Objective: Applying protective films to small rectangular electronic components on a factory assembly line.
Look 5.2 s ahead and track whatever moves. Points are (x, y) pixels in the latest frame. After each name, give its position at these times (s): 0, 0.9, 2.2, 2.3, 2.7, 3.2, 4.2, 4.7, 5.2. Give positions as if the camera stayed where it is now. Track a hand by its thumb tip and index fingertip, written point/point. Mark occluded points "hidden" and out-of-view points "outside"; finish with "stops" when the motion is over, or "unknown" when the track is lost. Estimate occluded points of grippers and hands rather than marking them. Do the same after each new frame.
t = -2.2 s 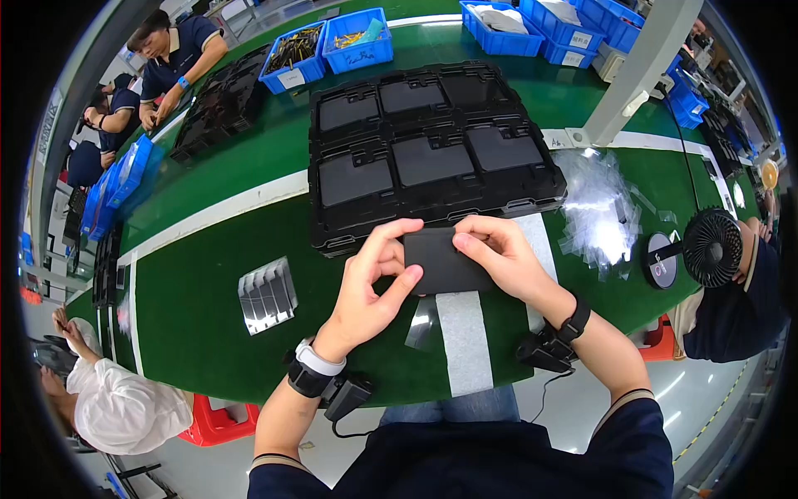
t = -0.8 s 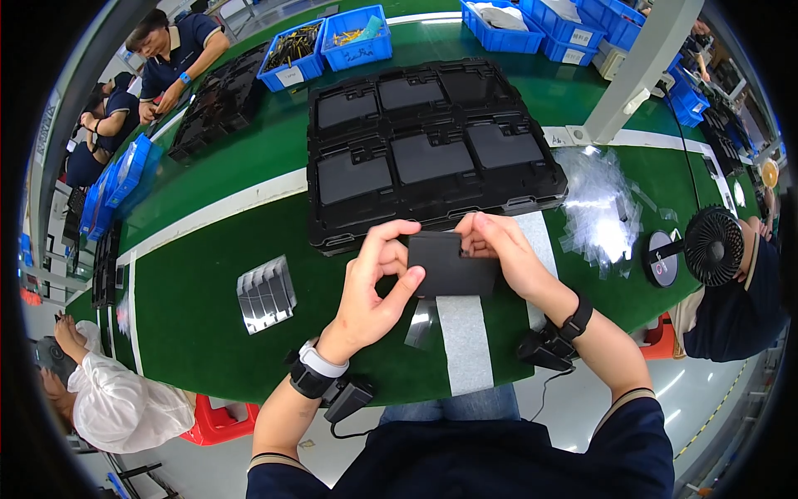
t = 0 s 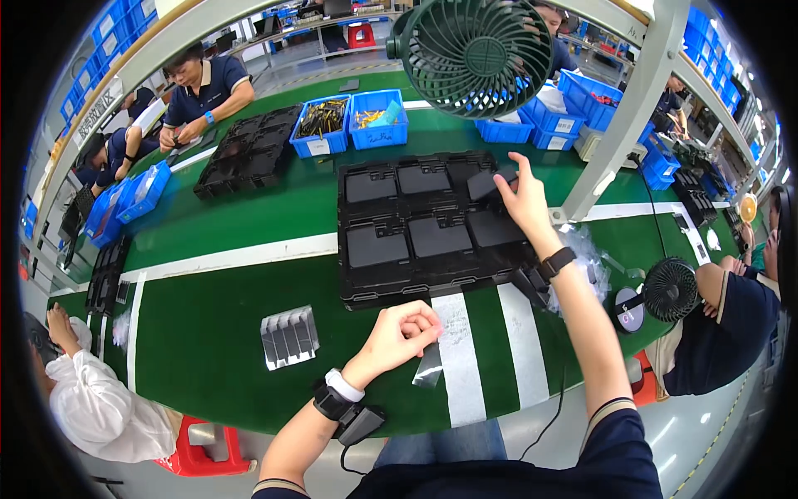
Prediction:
black notched rectangular battery: (487, 183) (472, 173) stops
black notched rectangular battery: (424, 178) (424, 178) (424, 178) (424, 178) (424, 178) (424, 178) (421, 178) (425, 169) (417, 289)
small black protective film piece: (429, 366) (429, 366) (445, 336) (446, 335) (445, 323) (444, 345) (444, 353) stops
left hand: (442, 331)/(438, 328) (430, 350)/(427, 335) (431, 331)/(431, 326) (431, 331)/(431, 326) (428, 322)/(429, 320) (436, 347)/(435, 331) (440, 348)/(436, 337) (444, 352)/(439, 340) (411, 295)/(401, 280)
right hand: (500, 181)/(516, 153) (474, 268)/(467, 264) (457, 319)/(452, 311) (455, 322)/(452, 313) (458, 321)/(455, 316) (475, 287)/(477, 282) (440, 186)/(441, 170) (434, 183)/(442, 164) (447, 235)/(446, 223)

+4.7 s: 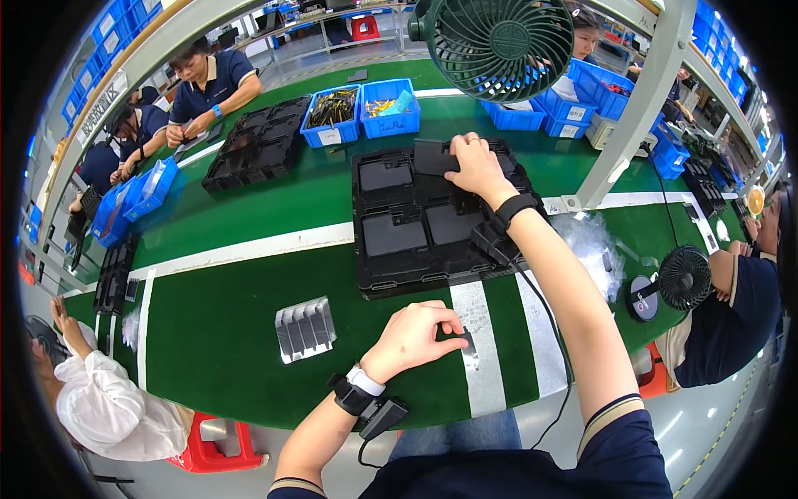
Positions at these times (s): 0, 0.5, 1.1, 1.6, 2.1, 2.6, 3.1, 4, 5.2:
black notched rectangular battery: (438, 157) (435, 278) (448, 292) (455, 301) (453, 306) (451, 306) (466, 307) (509, 362) (508, 374)
small black protective film piece: (469, 347) (467, 343) (467, 343) (467, 343) (467, 343) (467, 343) (467, 343) (467, 350) (478, 364)
left hand: (461, 342)/(456, 330) (429, 285)/(419, 269) (437, 293)/(438, 283) (446, 303)/(449, 286) (441, 304)/(439, 294) (439, 300)/(438, 292) (449, 305)/(454, 307) (456, 347)/(455, 331) (463, 364)/(462, 349)
right hand: (447, 171)/(454, 153) (464, 223)/(462, 211) (565, 194)/(571, 192) (468, 296)/(465, 276) (467, 303)/(471, 294) (465, 300)/(469, 295) (476, 304)/(466, 275) (503, 383)/(495, 354) (508, 410)/(491, 369)

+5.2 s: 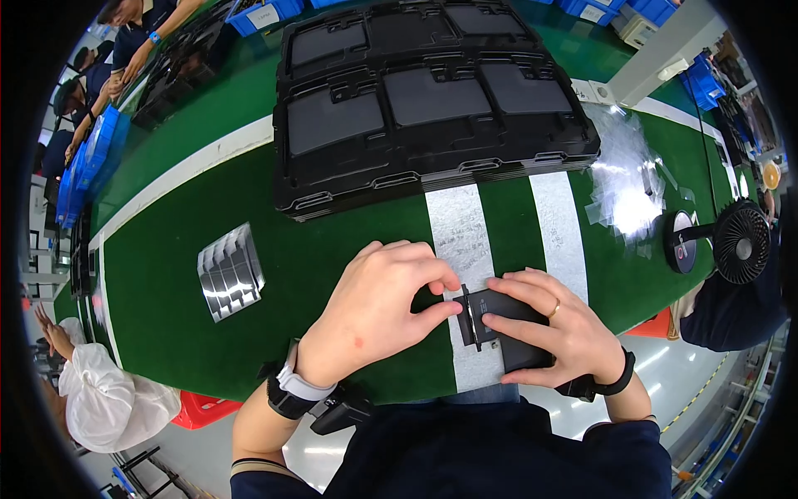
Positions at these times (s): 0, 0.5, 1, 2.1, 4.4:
black notched rectangular battery: (512, 329) (512, 330) (468, 266) (434, 250) (438, 252)
small black protective film piece: (470, 318) (471, 317) (428, 234) (453, 201) (461, 194)
left hand: (450, 311)/(449, 290) (452, 309)/(449, 290) (460, 279)/(447, 244) (427, 238)/(416, 204) (412, 217)/(420, 210)
right hand: (508, 376)/(489, 322) (510, 375)/(490, 320) (458, 326)/(468, 211) (489, 200)/(472, 195) unknown

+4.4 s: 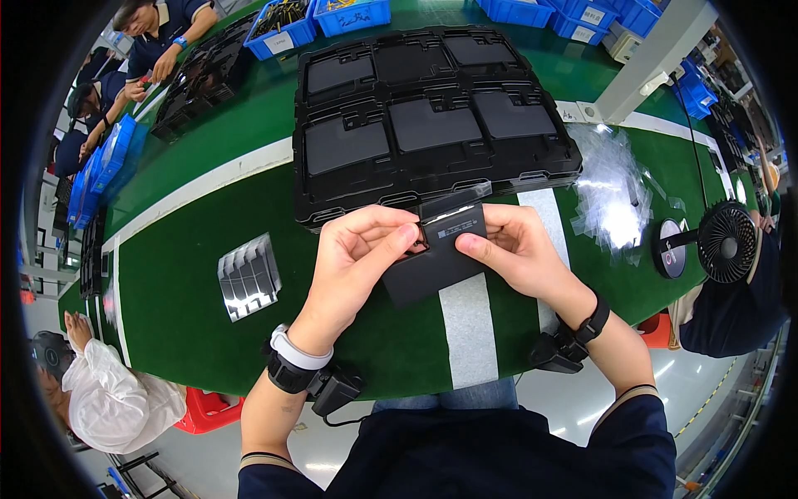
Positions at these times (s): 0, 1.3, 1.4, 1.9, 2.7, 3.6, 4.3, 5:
black notched rectangular battery: (434, 258) (432, 272) (429, 273) (428, 236) (423, 252) (421, 243) (411, 273) (449, 242)
small black protective film piece: (450, 207) (443, 239) (442, 240) (459, 190) (466, 216) (462, 215) hidden hidden
left hand: (412, 228)/(419, 223) (421, 264)/(414, 260) (421, 261)/(413, 257) (413, 229)/(410, 226) (406, 234)/(398, 238) (406, 227)/(401, 230) (405, 245)/(398, 258) (429, 247)/(437, 246)

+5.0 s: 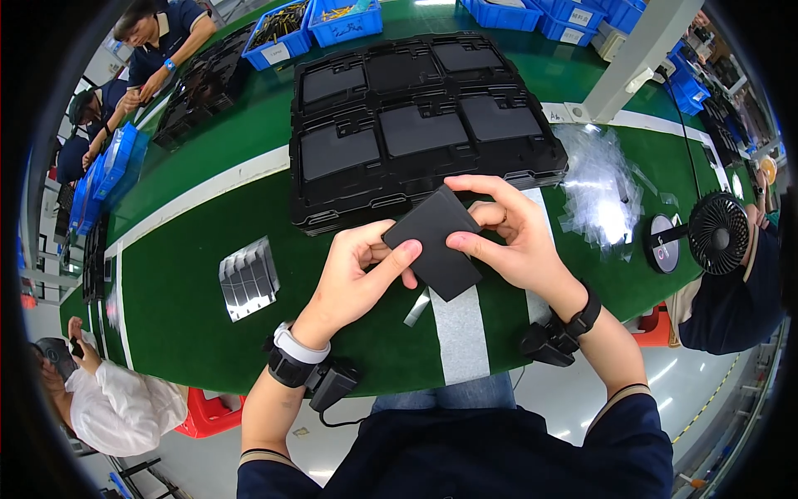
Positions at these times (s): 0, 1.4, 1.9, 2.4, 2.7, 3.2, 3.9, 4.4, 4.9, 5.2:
black notched rectangular battery: (436, 241) (400, 62) stops
sheet of black protective films: (248, 279) (248, 279) (248, 279) (248, 279) (248, 279) (252, 269) (405, 262) (417, 265) (417, 277) (427, 279)
left hand: (418, 246)/(426, 245) (427, 233)/(437, 236) (413, 225)/(422, 235) (416, 229)/(426, 238) (419, 248)/(426, 243) (261, 283)/(247, 260) (421, 259)/(415, 241) (432, 263)/(423, 246) (433, 261)/(435, 252) (434, 265)/(439, 256)
right hand: (451, 242)/(444, 194) (415, 93)/(430, 86) (474, 271)/(492, 266) (524, 144)/(539, 157) (526, 147)/(537, 161) (508, 160)/(524, 174) (489, 183)/(504, 191) (454, 262)/(435, 229) (449, 262)/(451, 254) (444, 264)/(452, 257)

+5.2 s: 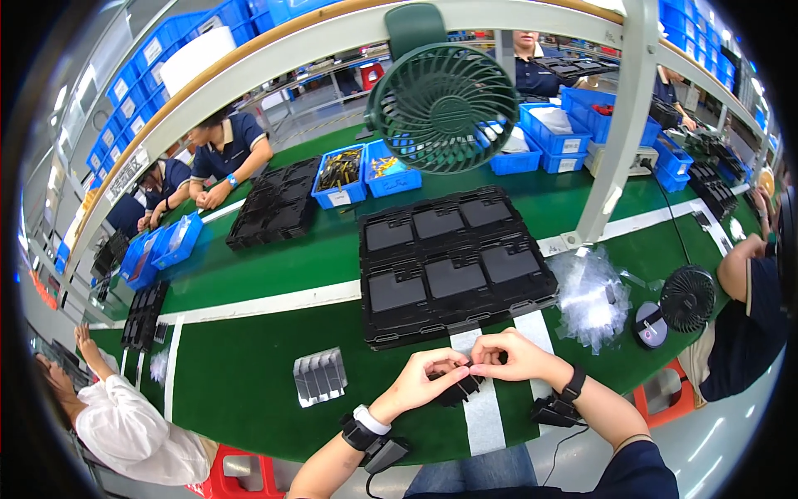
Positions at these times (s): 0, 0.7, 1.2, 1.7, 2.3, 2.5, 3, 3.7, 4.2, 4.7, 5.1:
black notched rectangular battery: (389, 233) (389, 233) (389, 233) (387, 233) (381, 243) (409, 282) (454, 351) (457, 351) (478, 371) (514, 395) (516, 399)
sheet of black protective films: (458, 382) (457, 371) (453, 374) (454, 387) (455, 392) (448, 393) (448, 393) (448, 393) (448, 393) (454, 388) (460, 401)
left hand: (463, 372)/(466, 366) (456, 367)/(455, 343) (452, 374)/(453, 351) (458, 387)/(463, 368) (466, 380)/(466, 366) (434, 353)/(425, 346) (444, 348)/(442, 339) (444, 348)/(441, 338) (464, 376)/(469, 375) (463, 382)/(467, 368) (466, 402)/(469, 385)
right hand: (470, 370)/(476, 366) (589, 314)/(595, 313) (578, 329)/(588, 301) (407, 254)/(410, 236) (383, 243)/(385, 230) (413, 292)/(422, 279) (471, 350)/(467, 334) (466, 352)/(462, 333) (491, 358)/(480, 340) (511, 415)/(503, 388) (526, 437)/(509, 400)

